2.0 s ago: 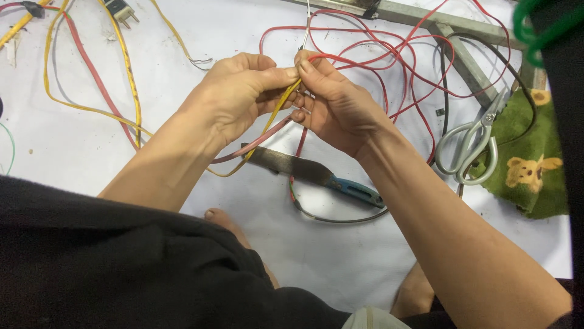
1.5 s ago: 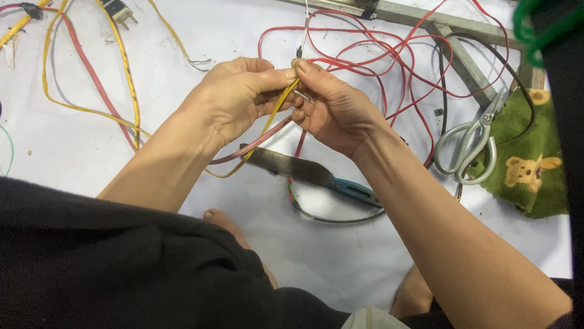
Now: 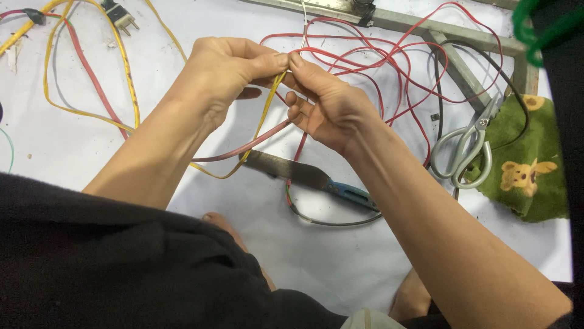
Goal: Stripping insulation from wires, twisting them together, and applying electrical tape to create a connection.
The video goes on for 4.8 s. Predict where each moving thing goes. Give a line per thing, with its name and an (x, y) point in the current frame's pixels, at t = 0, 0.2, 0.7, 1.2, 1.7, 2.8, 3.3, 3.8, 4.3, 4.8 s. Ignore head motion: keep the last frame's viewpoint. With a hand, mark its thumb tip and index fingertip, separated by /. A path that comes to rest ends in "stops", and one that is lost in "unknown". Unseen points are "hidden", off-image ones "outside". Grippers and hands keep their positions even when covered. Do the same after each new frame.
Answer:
thin yellow wire: (264, 114) (261, 110) (262, 113) (263, 114) (264, 116) (258, 120) (274, 118) (264, 118) (268, 119) (274, 129)
thin red wire: (356, 64) (355, 60) (354, 62) (355, 56) (360, 61) (350, 48) (347, 55) (342, 52) (358, 56) (361, 67)
black electrical tape roll: hidden hidden hidden hidden hidden outside (39, 95) (118, 79) (214, 60) (270, 88)
left hand: (280, 62)/(280, 64) (275, 53)/(273, 59) (279, 61)/(276, 60) (281, 59)/(280, 64) (278, 66)/(278, 68) (268, 52)/(273, 68) unknown
right hand: (296, 59)/(285, 67) (299, 59)/(289, 62) (297, 60)/(289, 70) (295, 64)/(284, 69) (295, 69)/(286, 75) (283, 64)/(277, 66) (297, 61)/(293, 68) (303, 41)/(287, 60) (297, 53)/(291, 60) (308, 69)/(308, 77)

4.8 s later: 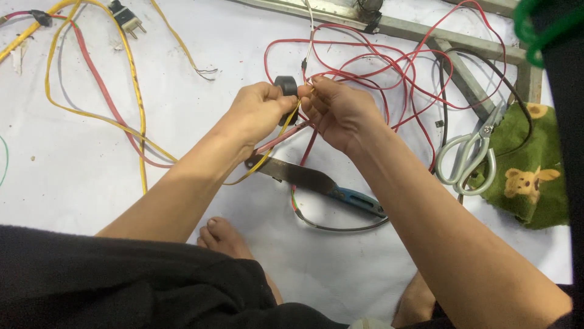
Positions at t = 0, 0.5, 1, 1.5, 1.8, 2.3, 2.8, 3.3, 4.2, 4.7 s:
black electrical tape roll: (287, 96) (283, 88) (285, 85) (281, 70) (279, 67) (284, 88) (278, 97) (280, 98) (262, 111) (283, 113)
left hand: (298, 99)/(288, 101) (302, 91)/(286, 92) (294, 76)/(290, 84) (265, 61)/(273, 63) (282, 76)/(288, 61) (286, 80)/(284, 71) (283, 77)/(280, 71) (271, 106)/(271, 80) (268, 126)/(266, 94) (289, 92)/(293, 87)
right hand: (318, 76)/(318, 84) (311, 77)/(318, 84) (314, 66)/(330, 66) (299, 74)/(293, 68) (297, 75)/(295, 72) (298, 71)/(298, 68) (306, 66)/(303, 66) (312, 72)/(307, 72) (299, 85)/(303, 84) (304, 79)/(304, 82)

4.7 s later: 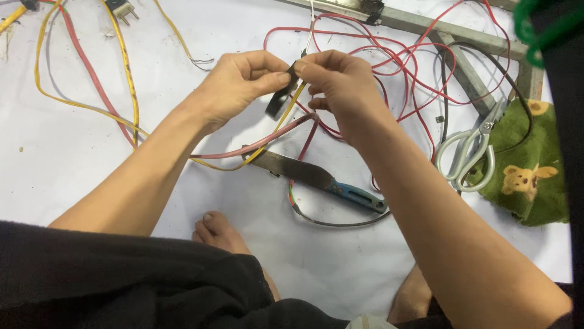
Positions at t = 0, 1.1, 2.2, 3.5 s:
thin yellow wire: (281, 122) (268, 125) (270, 126) (275, 120)
thin red wire: (378, 66) (376, 61) (366, 58) (376, 53)
black electrical tape roll: (280, 99) (232, 86) (236, 85) (254, 92)
left hand: (286, 81)/(291, 77) (271, 54)/(274, 54) (274, 52)/(275, 66) (284, 53)/(284, 60)
right hand: (301, 68)/(301, 72) (298, 61)/(301, 51) (287, 72)/(282, 70) (308, 69)/(302, 52)

